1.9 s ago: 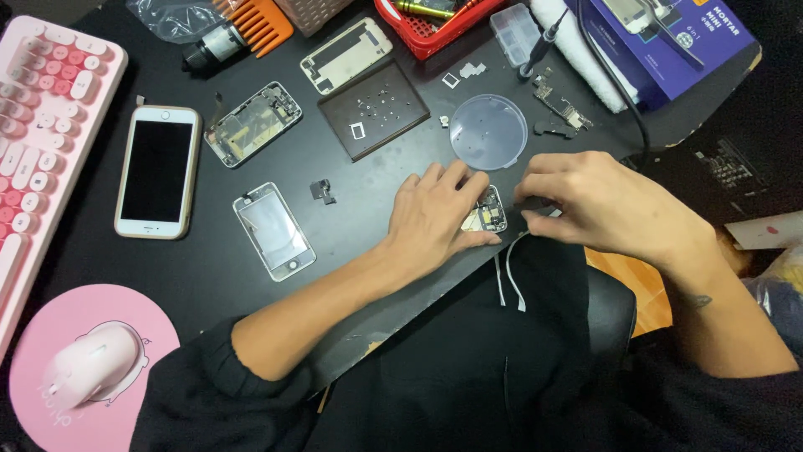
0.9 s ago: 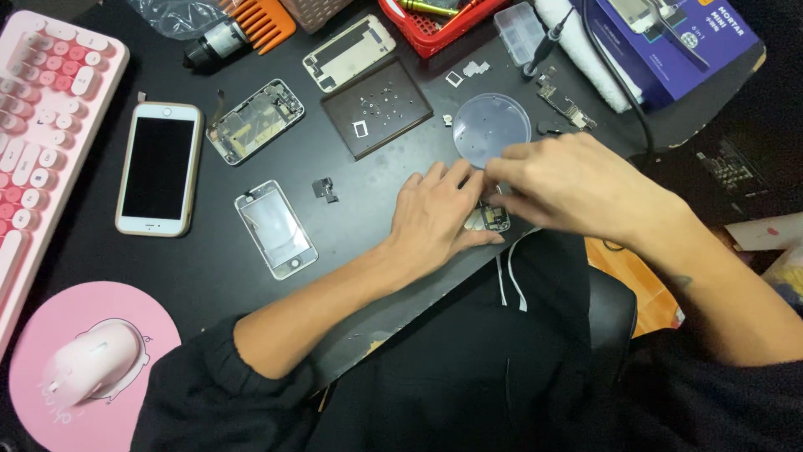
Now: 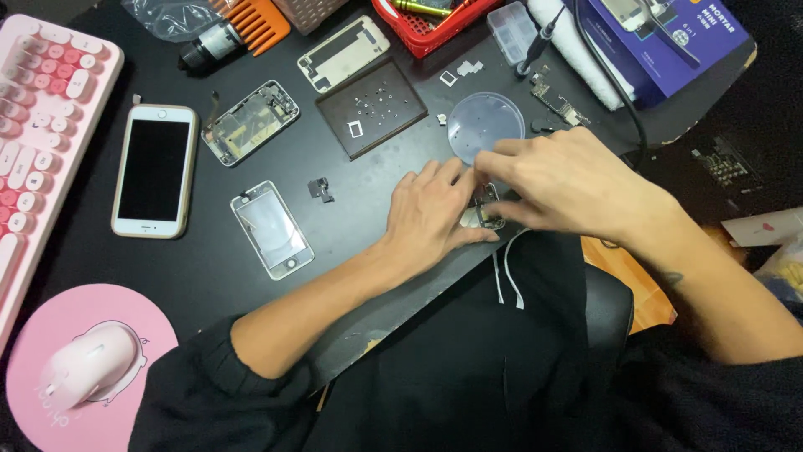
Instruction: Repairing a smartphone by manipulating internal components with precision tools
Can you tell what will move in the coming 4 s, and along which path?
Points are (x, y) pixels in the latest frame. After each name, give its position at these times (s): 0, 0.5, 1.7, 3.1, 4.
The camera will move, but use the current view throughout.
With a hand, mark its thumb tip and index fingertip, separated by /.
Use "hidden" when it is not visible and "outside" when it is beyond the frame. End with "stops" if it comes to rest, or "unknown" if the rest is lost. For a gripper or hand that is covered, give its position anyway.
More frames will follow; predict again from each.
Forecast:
left hand: (497, 240)/(474, 183) (495, 241)/(464, 199) (494, 240)/(456, 211) (496, 241)/(459, 196) (494, 241)/(464, 194)
right hand: (496, 209)/(501, 177) (524, 214)/(500, 190) (510, 217)/(492, 166) (523, 211)/(497, 178) (517, 220)/(497, 179)

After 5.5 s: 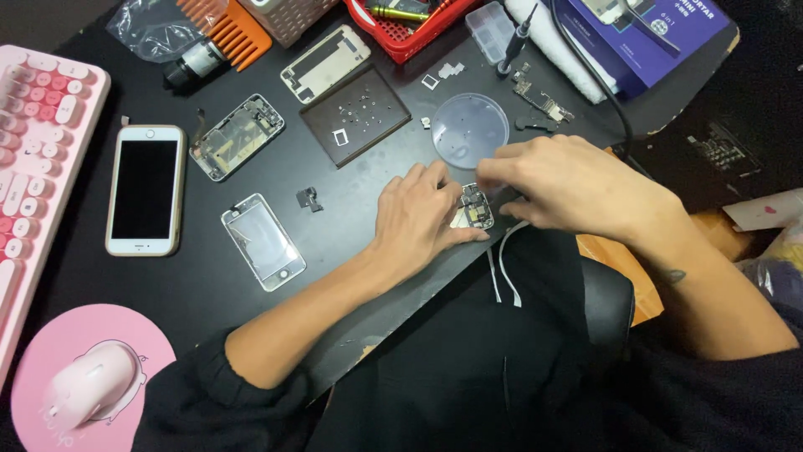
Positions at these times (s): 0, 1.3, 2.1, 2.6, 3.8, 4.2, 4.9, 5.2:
silver precision screwdriver: (507, 195) (522, 173) (537, 131) (518, 119) (495, 159) (495, 161) (499, 120) (483, 126)
left hand: (487, 240)/(443, 218) (481, 195)/(469, 175) (453, 131)/(449, 133) (460, 133)/(456, 122) (399, 88)/(412, 86) stops
right hand: (513, 214)/(501, 192) (503, 190)/(501, 175) (512, 137)/(520, 124) (503, 112)/(512, 106) (476, 159)/(486, 156) (476, 162)/(486, 159) (484, 122)/(487, 109) (470, 127)/(472, 117)

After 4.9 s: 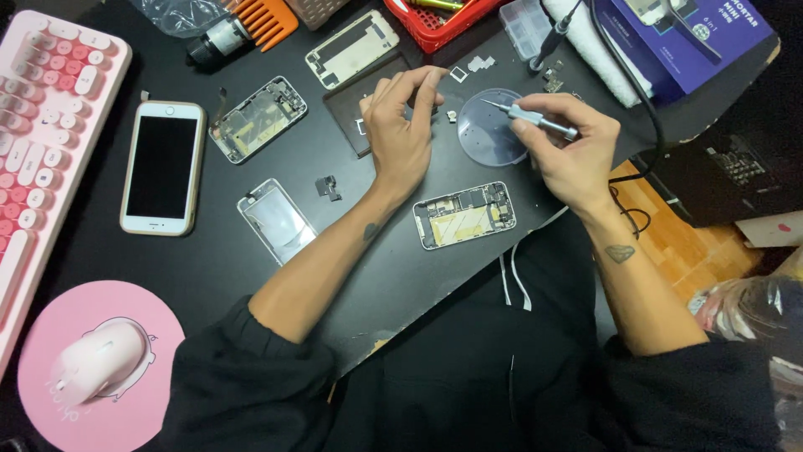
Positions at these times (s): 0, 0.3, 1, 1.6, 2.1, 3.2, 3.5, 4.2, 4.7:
silver precision screwdriver: (532, 118) (514, 123) (568, 123) (553, 160) (549, 167) (540, 174) (540, 175) (548, 180) (550, 178)
left hand: (435, 78)/(447, 77) (435, 80)/(447, 78) (474, 110)/(479, 107) (499, 165)/(495, 160) (490, 170)/(494, 171) (478, 189)/(482, 176) (477, 188)/(481, 177) (482, 181)/(488, 175) (489, 183)/(490, 176)
right hand: (516, 119)/(520, 106) (501, 123)/(504, 114) (555, 117)/(565, 105) (535, 161)/(550, 150) (526, 167)/(544, 157) (517, 180)/(530, 169) (519, 179)/(530, 170) (515, 182)/(531, 150) (525, 172)/(536, 144)

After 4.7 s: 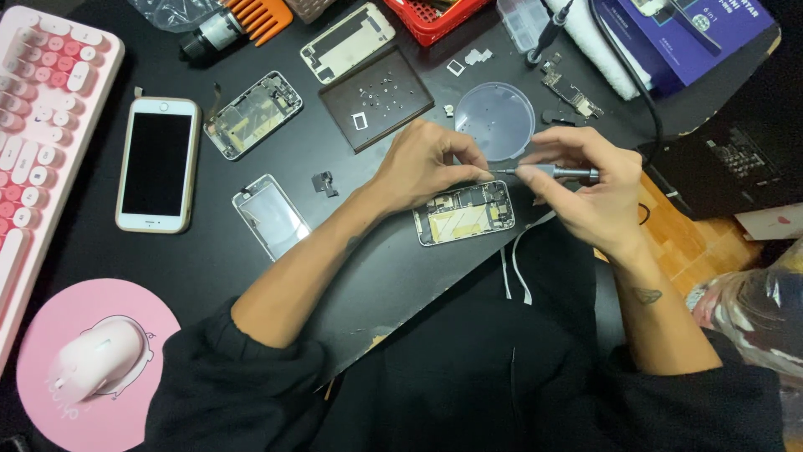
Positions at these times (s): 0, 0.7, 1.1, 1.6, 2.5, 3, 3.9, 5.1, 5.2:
silver precision screwdriver: (548, 172) (563, 176) (554, 200) (550, 197) (535, 194) stops
left hand: (486, 177)/(488, 171) (502, 203)/(500, 181) (495, 254)/(469, 209) (504, 247)/(467, 215) (497, 232)/(471, 212) (498, 229)/(468, 211) (496, 234)/(465, 211) stops
right hand: (522, 166)/(533, 138) (530, 189)/(543, 161) (542, 218)/(544, 196) (535, 217)/(539, 194) (528, 215)/(529, 187) (514, 201)/(527, 180) (506, 205)/(513, 168) (513, 207)/(519, 174) (506, 202)/(526, 167)

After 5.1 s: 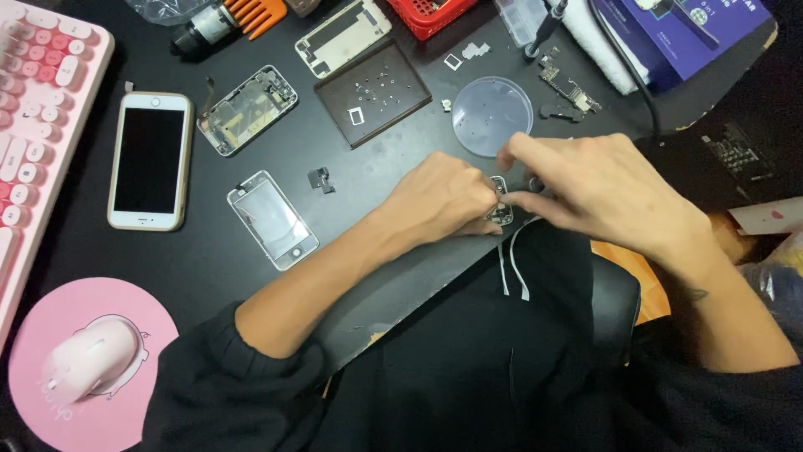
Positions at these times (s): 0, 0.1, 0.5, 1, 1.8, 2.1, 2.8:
silver precision screwdriver: (529, 185) (531, 183) (536, 183) (563, 175) (552, 179) (550, 179) (531, 183)
right hand: (512, 202)/(517, 168) (504, 197)/(524, 162) (509, 197)/(530, 162) (536, 184)/(553, 174) (524, 193)/(539, 174) (523, 193)/(538, 174) (533, 207)/(515, 181)

